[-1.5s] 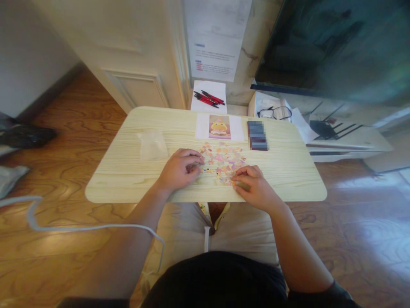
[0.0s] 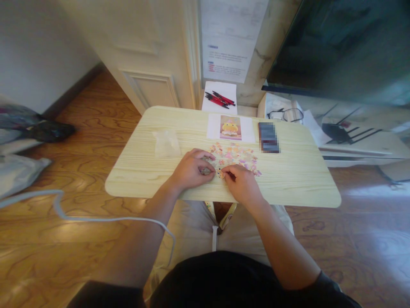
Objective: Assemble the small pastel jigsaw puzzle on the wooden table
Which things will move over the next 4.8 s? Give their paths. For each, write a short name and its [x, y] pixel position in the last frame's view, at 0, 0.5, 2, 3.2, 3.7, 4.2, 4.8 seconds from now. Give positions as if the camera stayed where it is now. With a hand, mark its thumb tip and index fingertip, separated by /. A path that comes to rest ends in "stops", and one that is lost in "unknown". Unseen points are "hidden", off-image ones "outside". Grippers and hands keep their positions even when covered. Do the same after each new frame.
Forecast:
small yellow puzzle piece: [222, 172] [220, 171] [231, 170] stops
left hand: [214, 174]/[214, 173] [214, 175]/[215, 175] [213, 163]/[217, 155] [219, 176]/[226, 164] [219, 178]/[225, 165] [221, 181]/[230, 165] [221, 181]/[230, 165]
right hand: [227, 175]/[220, 174] [225, 172]/[220, 173] [272, 170]/[265, 158] [245, 173]/[243, 164] stops

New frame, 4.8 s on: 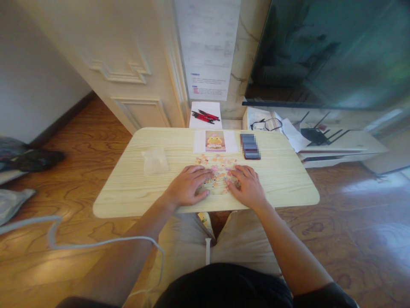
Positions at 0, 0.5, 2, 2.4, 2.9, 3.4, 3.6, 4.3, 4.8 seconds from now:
small pink puzzle piece: hidden hidden [229, 161] [211, 159] [212, 162] [214, 166] [216, 164] [227, 162] [224, 162]
right hand: [229, 183]/[229, 173] [229, 182]/[230, 173] [232, 162]/[228, 161] [215, 161]/[209, 162] [215, 161]/[211, 163] [217, 169]/[212, 171] [224, 165]/[216, 165] [234, 163]/[226, 163] [231, 166]/[224, 165]

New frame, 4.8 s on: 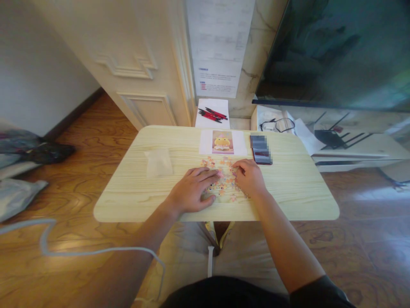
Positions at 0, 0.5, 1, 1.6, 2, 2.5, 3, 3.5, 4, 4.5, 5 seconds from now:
small pink puzzle piece: [233, 166] [235, 166] [238, 164] [228, 171] [226, 175] [223, 175] hidden hidden hidden hidden hidden
small pastel puzzle piece: hidden hidden hidden hidden hidden hidden hidden hidden [205, 176] [222, 168] [227, 167]
left hand: [213, 197]/[222, 178] [213, 196]/[219, 177] [213, 195]/[217, 178] [213, 195]/[219, 177] [213, 195]/[219, 178] [213, 195]/[219, 178] [205, 180]/[210, 166] [199, 179]/[209, 169] [198, 175]/[206, 166] [207, 188]/[216, 175] [208, 192]/[221, 179]
right hand: [240, 170]/[232, 169] [244, 169]/[235, 167] [246, 169]/[238, 166] [233, 176]/[227, 175] [232, 177]/[225, 178] [229, 179]/[222, 180] [227, 182]/[217, 179] [226, 182]/[217, 179] [206, 183]/[208, 183] [223, 171]/[218, 165] [228, 169]/[226, 168]

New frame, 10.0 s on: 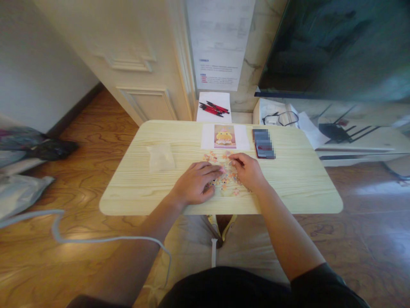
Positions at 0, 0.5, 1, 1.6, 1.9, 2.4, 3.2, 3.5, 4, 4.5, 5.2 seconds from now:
left hand: [213, 187]/[225, 175] [213, 187]/[225, 174] [212, 186]/[224, 174] [213, 186]/[223, 173] [208, 172]/[212, 163] [211, 184]/[221, 176] [212, 187]/[223, 179] [212, 188]/[225, 180] [212, 188]/[224, 183] [210, 188]/[224, 181] [213, 189]/[228, 181]
right hand: [234, 162]/[227, 159] [233, 166]/[226, 163] [234, 165]/[229, 164] [234, 166]/[230, 166] [236, 165]/[232, 165] [233, 172]/[225, 175] [239, 188]/[226, 186] [238, 189]/[227, 185] [237, 188]/[228, 182] [228, 184]/[227, 182] [235, 182]/[232, 182]

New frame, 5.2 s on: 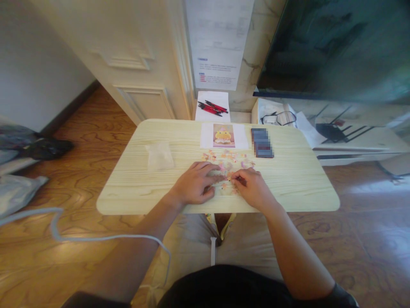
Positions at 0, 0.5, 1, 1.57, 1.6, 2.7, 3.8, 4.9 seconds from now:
left hand: [212, 188]/[227, 179] [211, 189]/[222, 178] [212, 188]/[220, 177] [213, 187]/[221, 176] [213, 187]/[221, 176] [212, 186]/[220, 177] [213, 185]/[222, 171] [199, 165]/[204, 160]
right hand: [234, 181]/[231, 181] [232, 184]/[227, 181] [232, 184]/[230, 179] [242, 178]/[237, 176] [243, 178]/[237, 176] [233, 179]/[231, 175] [235, 180]/[231, 175] [244, 178]/[236, 174]

